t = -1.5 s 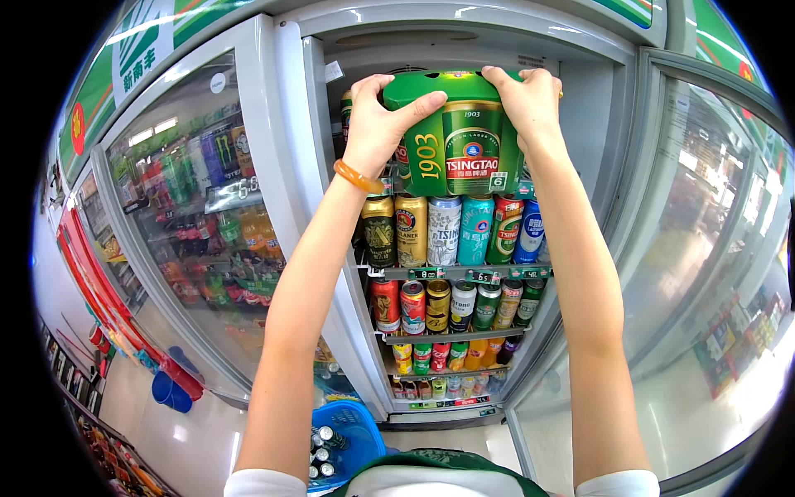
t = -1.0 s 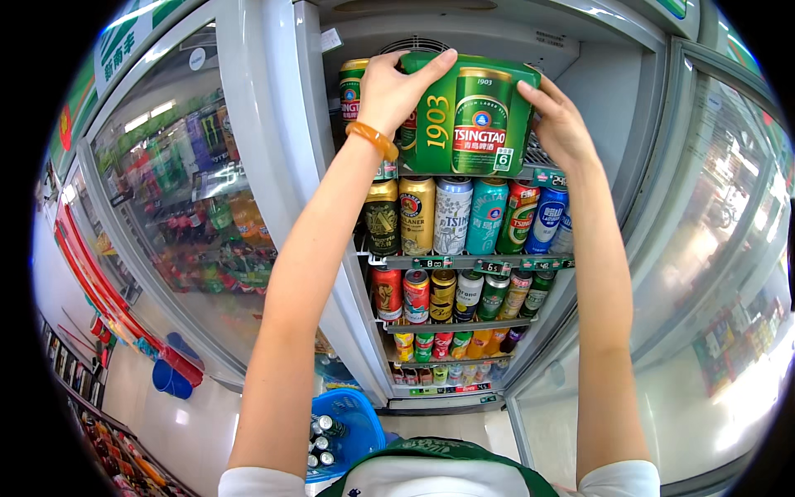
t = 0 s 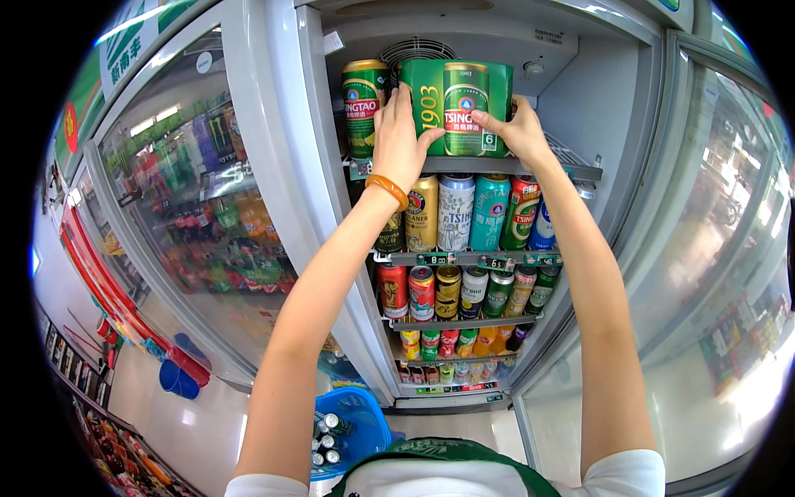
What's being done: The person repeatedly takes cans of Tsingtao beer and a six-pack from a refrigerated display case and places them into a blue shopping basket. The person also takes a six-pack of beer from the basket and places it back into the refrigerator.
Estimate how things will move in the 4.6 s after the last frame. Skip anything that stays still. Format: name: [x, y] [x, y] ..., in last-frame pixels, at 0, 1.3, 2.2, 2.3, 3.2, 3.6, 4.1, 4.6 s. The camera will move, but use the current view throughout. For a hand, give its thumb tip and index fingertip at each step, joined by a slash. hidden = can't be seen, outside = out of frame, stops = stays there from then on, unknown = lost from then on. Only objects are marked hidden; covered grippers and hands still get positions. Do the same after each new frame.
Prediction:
green Tsingtao 1903 cardboard six-pack: [455, 109] [434, 121] hidden hidden hidden hidden hidden hidden
shrink-wrapped six-pack of green cans: [324, 445] [324, 445] [324, 445] [324, 445] [324, 445] [317, 439] [321, 441] [290, 435]
green Tsingtao beer can: hidden hidden [307, 430] [313, 432] [358, 443] stops
left hand: [440, 130]/[401, 84] [404, 173]/[402, 139] [283, 450]/[283, 442] [293, 454]/[291, 445] [354, 449]/[353, 442] [326, 443]/[321, 435] [313, 439]/[312, 438] [286, 431]/[283, 432]
right hand: [470, 113]/[501, 101] [468, 122]/[499, 101] [303, 425]/[299, 419] [307, 430]/[297, 420] [360, 449]/[351, 435] [340, 449]/[333, 436] [325, 445]/[325, 434] [308, 424]/[316, 421]

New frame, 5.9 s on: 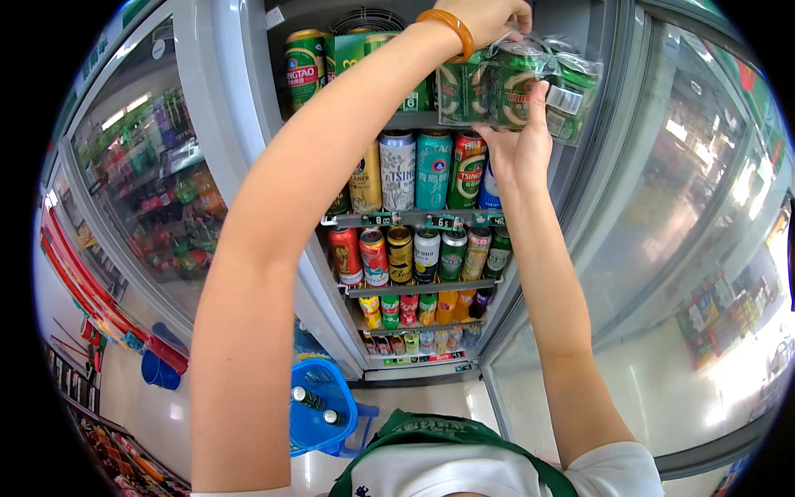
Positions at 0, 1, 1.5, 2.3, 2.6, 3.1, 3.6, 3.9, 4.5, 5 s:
shrink-wrapped six-pack of green cans: [518, 89] [498, 85] [479, 79] [473, 81] stops
green Tsingtao beer can: [303, 396] [303, 396] [303, 396] [303, 396] [303, 396] [303, 396] [302, 393] [305, 389] [388, 295] [548, 97]
left hand: [492, 53]/[493, 48] [518, 59]/[510, 29] [476, 61]/[460, 49] [453, 65]/[454, 55] [382, 222]/[382, 200] [289, 385]/[287, 378] [297, 404]/[293, 395] [299, 400]/[292, 386] [397, 320]/[379, 281] [543, 144]/[526, 93]
right hand: [544, 86]/[515, 80] [526, 87]/[535, 108] [488, 101]/[510, 102] [492, 120]/[511, 102] [388, 241]/[393, 215] [304, 379]/[297, 365] [296, 400]/[297, 379] [298, 396]/[302, 376] [369, 315]/[395, 273] [536, 91]/[573, 70]

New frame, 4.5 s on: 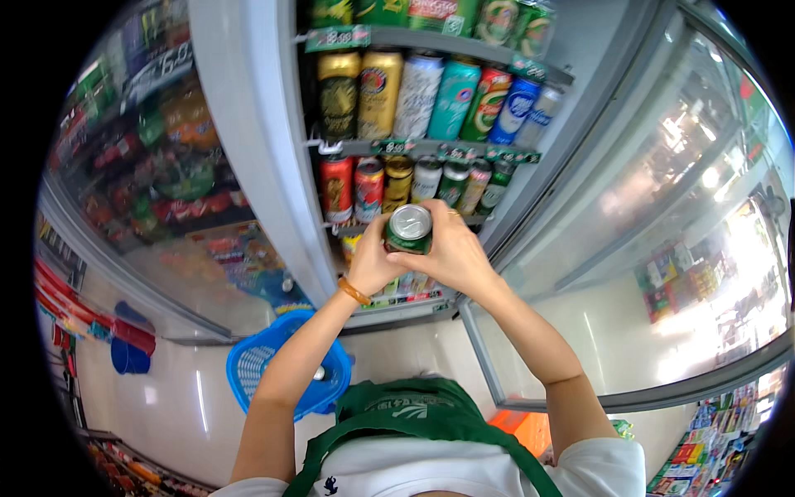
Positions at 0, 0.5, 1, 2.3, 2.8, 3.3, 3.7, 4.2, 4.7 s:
green Tsingtao beer can: [409, 231] [601, 56] [558, 35] hidden hidden hidden hidden [571, 25] hidden
green Tsingtao beer can: [298, 356] [298, 356] [298, 356] [298, 356] [292, 352] [304, 329] [418, 234] [587, 49] [582, 45]
left hand: [421, 258]/[397, 216] [590, 95]/[587, 47] [585, 85]/[567, 59] [276, 356]/[276, 349] [294, 364]/[288, 356] [288, 347]/[291, 329] [394, 258]/[396, 221] [574, 76]/[584, 42] [579, 89]/[585, 61]
right hand: [399, 254]/[427, 205] [592, 48]/[620, 39] [550, 32]/[566, 27] [300, 341]/[300, 333] [296, 361]/[293, 341] [308, 342]/[307, 316] [415, 251]/[431, 215] [586, 37]/[606, 34] [581, 27]/[598, 30]

